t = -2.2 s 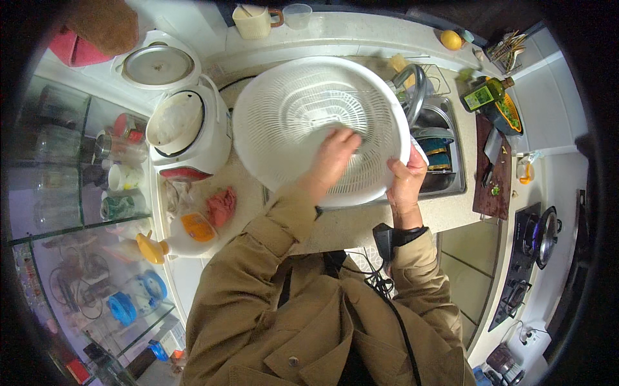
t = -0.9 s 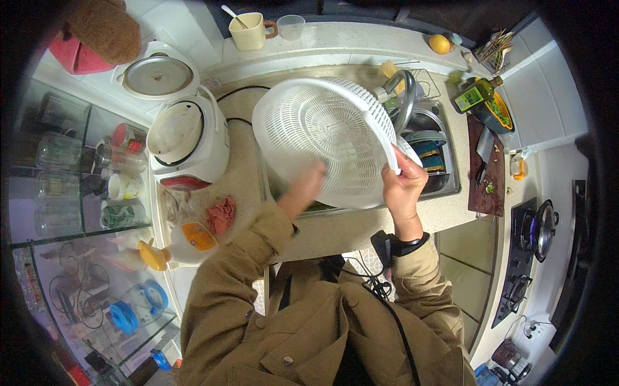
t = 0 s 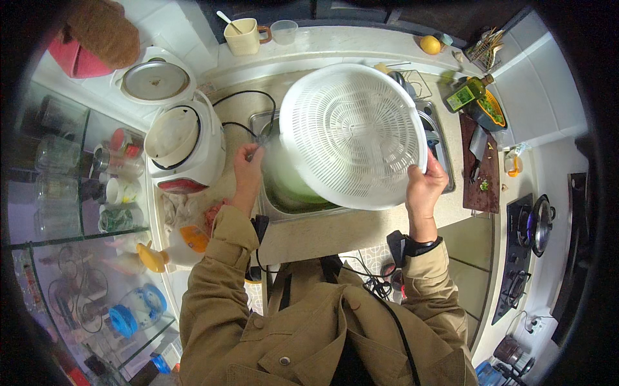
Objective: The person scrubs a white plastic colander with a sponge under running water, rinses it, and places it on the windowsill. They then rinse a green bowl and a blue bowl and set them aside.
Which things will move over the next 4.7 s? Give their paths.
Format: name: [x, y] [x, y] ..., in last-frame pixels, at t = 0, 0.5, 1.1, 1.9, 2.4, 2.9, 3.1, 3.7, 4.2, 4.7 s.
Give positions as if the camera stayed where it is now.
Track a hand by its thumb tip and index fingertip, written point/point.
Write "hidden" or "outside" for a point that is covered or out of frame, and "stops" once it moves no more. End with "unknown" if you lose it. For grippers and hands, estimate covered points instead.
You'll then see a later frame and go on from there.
white plastic colander: [352, 136] [347, 146] [320, 197] [323, 213] [323, 213] [322, 211] [320, 211] [320, 212] [320, 211] [325, 208]
steel wool scrubber: [255, 151] [264, 126] [281, 141] [376, 195] [368, 210] [362, 223] [359, 228] [352, 233] [349, 240] hidden
left hand: [261, 149]/[258, 146] [270, 130]/[259, 122] [283, 149]/[280, 135] [365, 196]/[368, 187] [299, 176]/[300, 170] [333, 193]/[332, 182] [356, 228]/[356, 224] [342, 235]/[345, 232] [342, 236]/[339, 236] [343, 218]/[342, 221]
right hand: [412, 166]/[416, 141] [407, 170]/[413, 143] [385, 209]/[391, 193] [378, 216]/[380, 201] [375, 216]/[375, 204] [374, 218]/[375, 205] [374, 219]/[376, 206] [375, 220]/[376, 209] stops

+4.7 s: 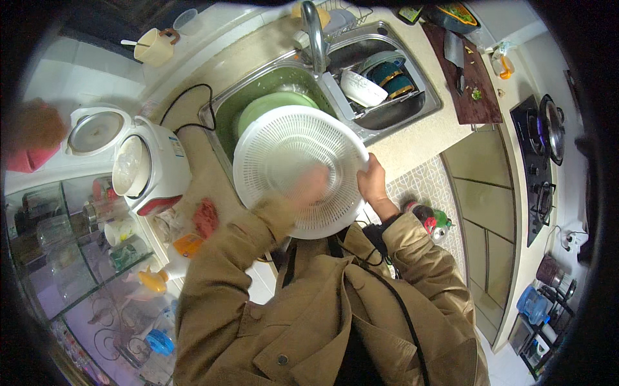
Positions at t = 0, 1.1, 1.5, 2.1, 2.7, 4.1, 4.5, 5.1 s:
white plastic colander: [301, 171] [300, 169] [299, 167] [299, 164] [272, 150] [298, 140] [297, 138] [292, 124]
steel wool scrubber: hidden hidden hidden hidden hidden [223, 162] [326, 145] [302, 108]
left hand: [322, 176]/[324, 179] [291, 143]/[292, 141] [321, 193]/[322, 190] [313, 202]/[316, 196] [220, 168]/[232, 152] [228, 160]/[226, 162] [316, 148]/[311, 132] [291, 117]/[286, 103]
right hand: [363, 169]/[361, 156] [360, 166]/[358, 153] [362, 163]/[360, 150] [359, 163]/[359, 149] [307, 195]/[303, 194] [361, 128]/[348, 132] [356, 127]/[346, 136] [341, 111]/[340, 124]

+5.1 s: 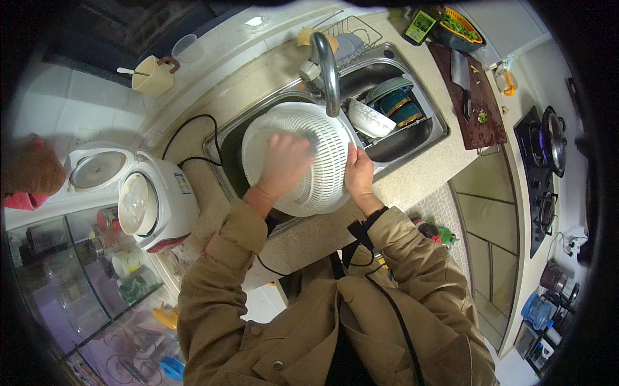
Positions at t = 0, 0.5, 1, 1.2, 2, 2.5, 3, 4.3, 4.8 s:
white plastic colander: [301, 159] [294, 165] [293, 168] [291, 172] [289, 170] [293, 168] [295, 167] [280, 176] [285, 170]
steel wool scrubber: [311, 146] [269, 124] [313, 149] [276, 133] [296, 146] [285, 137] [273, 128] hidden hidden
left hand: [300, 155]/[295, 141] [294, 140]/[288, 131] [310, 159]/[307, 151] [289, 140]/[286, 134] [290, 152]/[286, 144] [276, 140]/[269, 134] [277, 139]/[270, 130] [258, 126]/[252, 126] [258, 126]/[254, 125]
right hand: [350, 146]/[348, 158] [343, 144]/[344, 158] [336, 147]/[340, 161] [331, 150]/[335, 163] [332, 150]/[336, 165] [341, 152]/[343, 165] [340, 162]/[343, 171] [319, 162]/[324, 171] [332, 160]/[334, 169]

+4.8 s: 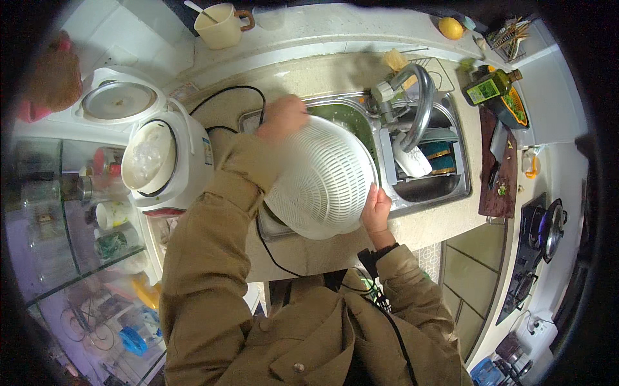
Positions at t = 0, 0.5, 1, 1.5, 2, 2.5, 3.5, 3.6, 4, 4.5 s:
white plastic colander: [319, 177] [335, 167] [339, 172] [334, 169] [332, 173] [342, 164] [336, 159] [337, 161] [336, 164] [341, 164]
steel wool scrubber: hidden hidden hidden [364, 220] [372, 211] [271, 178] [281, 194] [282, 194] [280, 195] [228, 205]
left hand: [308, 122]/[303, 119] [286, 124]/[276, 122] [322, 139]/[315, 138] [357, 223]/[357, 218] [359, 216]/[359, 212] [277, 178]/[270, 173] [289, 195]/[277, 190] [291, 197]/[278, 191] [290, 202]/[278, 188] [240, 213]/[226, 193]
right hand: [370, 184]/[366, 192] [398, 178]/[389, 181] [395, 177]/[383, 178] [391, 171]/[383, 178] [388, 171]/[380, 181] [402, 169]/[390, 169] [376, 182]/[383, 175] [376, 185]/[382, 179] [377, 199]/[380, 195] [406, 159]/[414, 140]

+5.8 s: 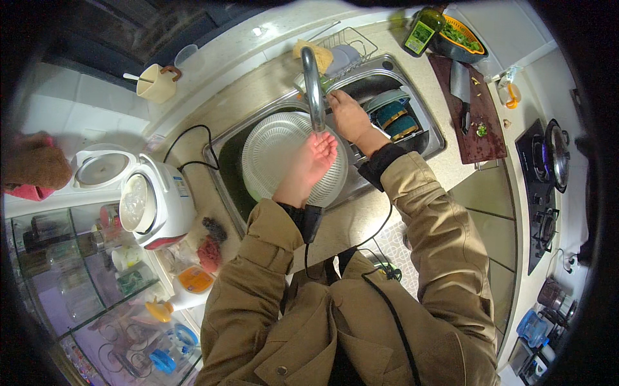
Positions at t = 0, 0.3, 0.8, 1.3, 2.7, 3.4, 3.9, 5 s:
white plastic colander: [290, 161] [290, 161] [295, 163] [289, 153] [290, 149] [308, 157] [295, 167] [292, 167]
left hand: [317, 134]/[325, 136] [315, 125]/[323, 124] [249, 178]/[245, 178] [267, 191]/[276, 180] [278, 166]/[277, 153] [299, 165]/[300, 156] [269, 159]/[271, 158] [243, 180]/[257, 178]
right hand: [336, 110]/[330, 99] [327, 115]/[317, 118] [346, 149]/[346, 145] [339, 140]/[334, 141] [323, 132]/[322, 131] [324, 151]/[329, 138] [328, 157]/[343, 138] [344, 156]/[336, 152]

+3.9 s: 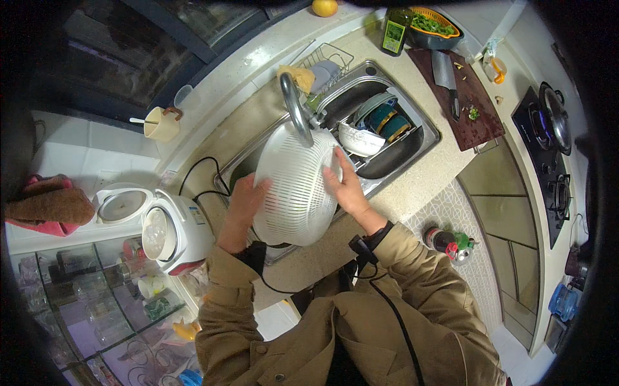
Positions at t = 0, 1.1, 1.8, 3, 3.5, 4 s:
white plastic colander: [295, 183] [295, 184] [293, 181] [328, 177] [317, 172] [299, 185]
left hand: [271, 180]/[273, 178] [253, 203]/[267, 199] [236, 206]/[256, 194] [280, 200]/[281, 192] [269, 194]/[262, 184] [342, 187]/[328, 167]
right hand: [325, 170]/[338, 149] [342, 166]/[335, 164] [304, 232]/[292, 224] [383, 200]/[381, 180] [371, 196]/[369, 177] [347, 204]/[349, 182]

